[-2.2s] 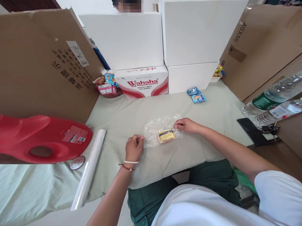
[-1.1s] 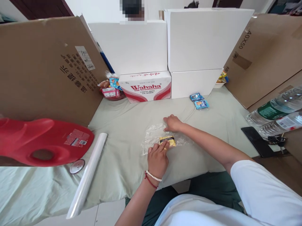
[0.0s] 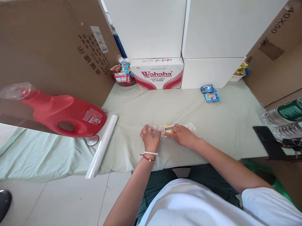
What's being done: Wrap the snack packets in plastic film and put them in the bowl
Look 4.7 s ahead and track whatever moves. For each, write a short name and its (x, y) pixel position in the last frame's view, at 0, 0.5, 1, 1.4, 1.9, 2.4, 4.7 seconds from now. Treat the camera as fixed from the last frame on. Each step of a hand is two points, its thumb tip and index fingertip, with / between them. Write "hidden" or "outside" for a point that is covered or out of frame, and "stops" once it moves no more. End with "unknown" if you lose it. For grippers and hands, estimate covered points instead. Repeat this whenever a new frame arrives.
yellow cracker packet: (169, 130) (176, 129) (174, 130) (166, 129) (173, 128) (181, 127) (199, 90)
small clear plastic film sheet: (169, 131) (178, 127) (175, 129) (165, 129) (163, 125) (181, 126) (199, 90)
pink translucent bowl: (126, 81) (126, 81) (126, 81) (126, 81) (126, 81) (126, 81) (131, 102)
bunch of assorted snack packets: (122, 72) (122, 72) (122, 72) (122, 72) (122, 72) (122, 72) (130, 100)
left hand: (160, 130)/(156, 131) (175, 132)/(178, 130) (174, 142)/(179, 130) (172, 145)/(178, 139) (148, 151)/(153, 152) (167, 137)/(164, 129) (135, 115)/(133, 119)
right hand: (173, 135)/(165, 135) (179, 141)/(174, 141) (181, 125)/(182, 126) (168, 130)/(166, 127) (163, 135)/(162, 130) (185, 118)/(184, 119) (214, 132)/(213, 130)

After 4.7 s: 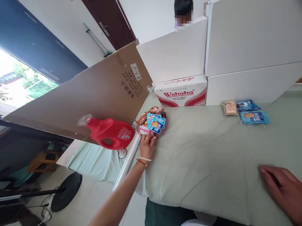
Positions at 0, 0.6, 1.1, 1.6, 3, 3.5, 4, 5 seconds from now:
pink translucent bowl: (151, 126) (193, 116) (190, 106) (265, 206) hidden hidden (286, 161) (286, 161)
bunch of assorted snack packets: (152, 121) (192, 115) (196, 124) (194, 119) stops
small red and cream snack packet: hidden (144, 123) (144, 123) (144, 123) (144, 123) (144, 123) (160, 116) (181, 132)
left hand: (156, 136)/(154, 139) (181, 111)/(176, 118) (182, 122)/(182, 127) (202, 175)/(202, 173) (154, 126)/(155, 122) (142, 129)/(144, 123) (162, 119)/(162, 117) (164, 140)/(165, 137)
right hand: (261, 174)/(257, 170) (266, 173)/(259, 171) (268, 172)/(260, 168) outside unknown

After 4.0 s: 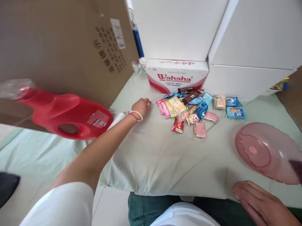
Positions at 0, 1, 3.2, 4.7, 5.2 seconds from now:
small red and cream snack packet: (148, 102) (174, 121) stops
crumpled clear plastic film: (136, 67) (136, 67) (141, 96) (220, 105) (220, 105)
left hand: (151, 105)/(150, 103) (158, 129)/(157, 126) (146, 96)/(142, 95) (138, 80)/(136, 81) (146, 67)/(144, 67)
right hand: (240, 201)/(225, 193) (286, 161)/(274, 153) (206, 156)/(203, 155) (194, 159)/(189, 158) unknown

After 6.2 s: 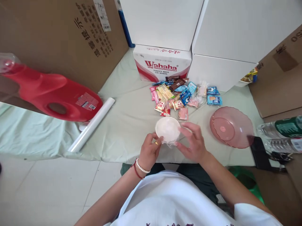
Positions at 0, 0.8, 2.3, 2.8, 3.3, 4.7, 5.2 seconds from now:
white paper cup: (168, 130) (170, 136) (172, 129) (157, 120) (142, 112) (250, 122) (264, 65)
white wad of plastic film: (168, 130) (167, 136) (195, 91) stops
large clear plastic film sheet: hidden hidden (253, 91) (252, 101) (252, 117) (191, 122) (172, 123)
right hand: (176, 143)/(177, 130) (169, 138)/(166, 133) (197, 94)/(201, 91) unknown

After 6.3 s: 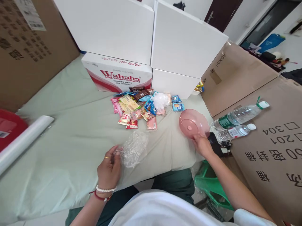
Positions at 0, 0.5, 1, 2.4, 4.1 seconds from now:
pink translucent bowl: (194, 124) (196, 109) stops
large clear plastic film sheet: (134, 149) (119, 160) (129, 150) (157, 155) (155, 150)
left hand: (118, 152)/(116, 146) (102, 172)/(106, 166) (105, 176)/(107, 172) (136, 167)/(142, 155) (115, 132)/(119, 138)
right hand: (193, 140)/(190, 139) (169, 121)/(170, 115) (151, 134)/(153, 131) (158, 157)/(152, 158) (141, 171)/(133, 161)

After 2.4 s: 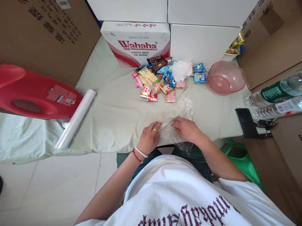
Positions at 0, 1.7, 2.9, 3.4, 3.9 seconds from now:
large clear plastic film sheet: (176, 124) (174, 121) (163, 121) (158, 123) (159, 123)
left hand: (158, 133)/(162, 124) (138, 102)/(142, 108) (153, 119)/(153, 111) (148, 122)/(147, 112) (148, 123)/(148, 112)
right hand: (177, 127)/(171, 127) (162, 137)/(155, 128) (153, 149)/(151, 139) (171, 125)/(166, 119) (160, 71)/(161, 70)

